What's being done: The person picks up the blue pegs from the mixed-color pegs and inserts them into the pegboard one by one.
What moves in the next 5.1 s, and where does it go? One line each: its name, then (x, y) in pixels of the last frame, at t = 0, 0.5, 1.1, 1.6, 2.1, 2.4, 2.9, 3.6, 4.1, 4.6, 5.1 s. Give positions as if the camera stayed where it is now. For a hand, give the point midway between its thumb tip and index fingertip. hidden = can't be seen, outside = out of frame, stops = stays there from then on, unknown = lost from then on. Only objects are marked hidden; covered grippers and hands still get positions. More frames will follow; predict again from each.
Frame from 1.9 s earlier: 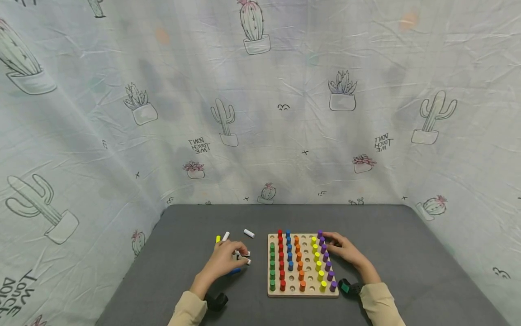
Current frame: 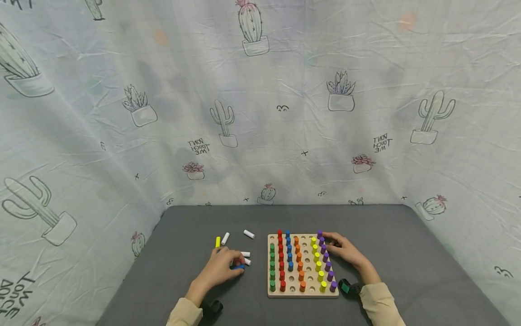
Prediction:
blue peg: (239, 267) (245, 263) (254, 259) (261, 257) (268, 257) (271, 256) (276, 256) (282, 257) (287, 258) (289, 260) (291, 265)
left hand: (241, 270) (246, 267) (255, 264) (261, 262) (268, 261) (271, 261) (275, 261) (281, 262) (286, 261) (289, 264) (292, 270)

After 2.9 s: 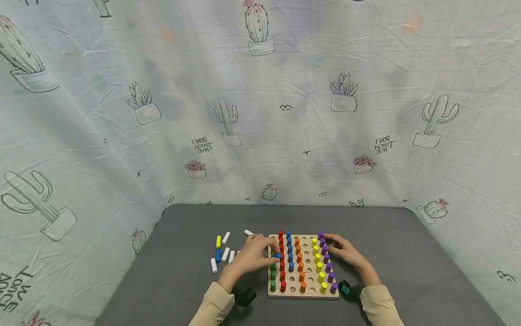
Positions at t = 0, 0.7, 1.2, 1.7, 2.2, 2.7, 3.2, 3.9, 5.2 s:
blue peg: (278, 255) (283, 256) (288, 257) (290, 260) (292, 265) (293, 271) (292, 274) stops
left hand: (276, 260) (283, 262) (288, 261) (290, 264) (293, 270) (293, 276) (292, 277) (291, 278) (281, 271)

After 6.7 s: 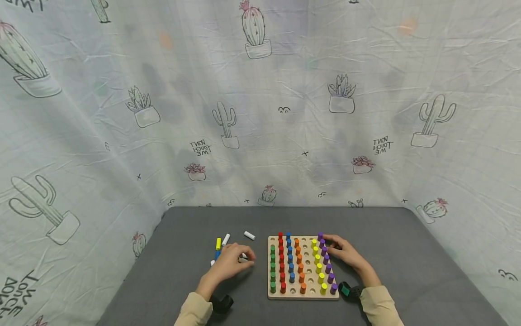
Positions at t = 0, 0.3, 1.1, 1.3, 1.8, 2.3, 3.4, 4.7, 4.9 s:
blue peg: (217, 254) (217, 254) (217, 254) (217, 254) (215, 253) (215, 253) (213, 253) (224, 246) (229, 245)
white peg: (212, 263) (212, 263) (212, 263) (212, 263) (213, 269) (211, 270) (207, 272) stops
left hand: (251, 264) (244, 262) (227, 256) (223, 254) (217, 253) (213, 256) (212, 256) (225, 248) (228, 248)

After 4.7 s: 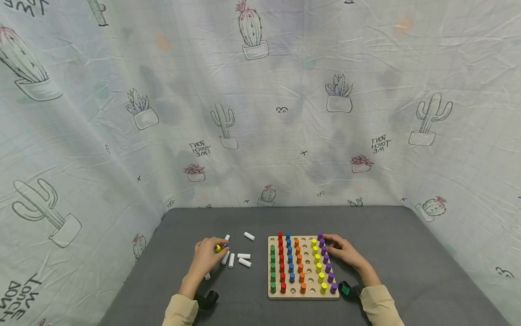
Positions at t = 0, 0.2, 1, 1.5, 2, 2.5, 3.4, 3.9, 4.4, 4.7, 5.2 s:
blue peg: (224, 246) (229, 245) (243, 244) (251, 246) (261, 248) (270, 252) (283, 262) (289, 269) (291, 276) (292, 280) (293, 283)
left hand: (225, 249) (228, 249) (242, 249) (250, 249) (260, 252) (269, 257) (283, 268) (289, 274) (291, 281) (291, 284) (293, 287)

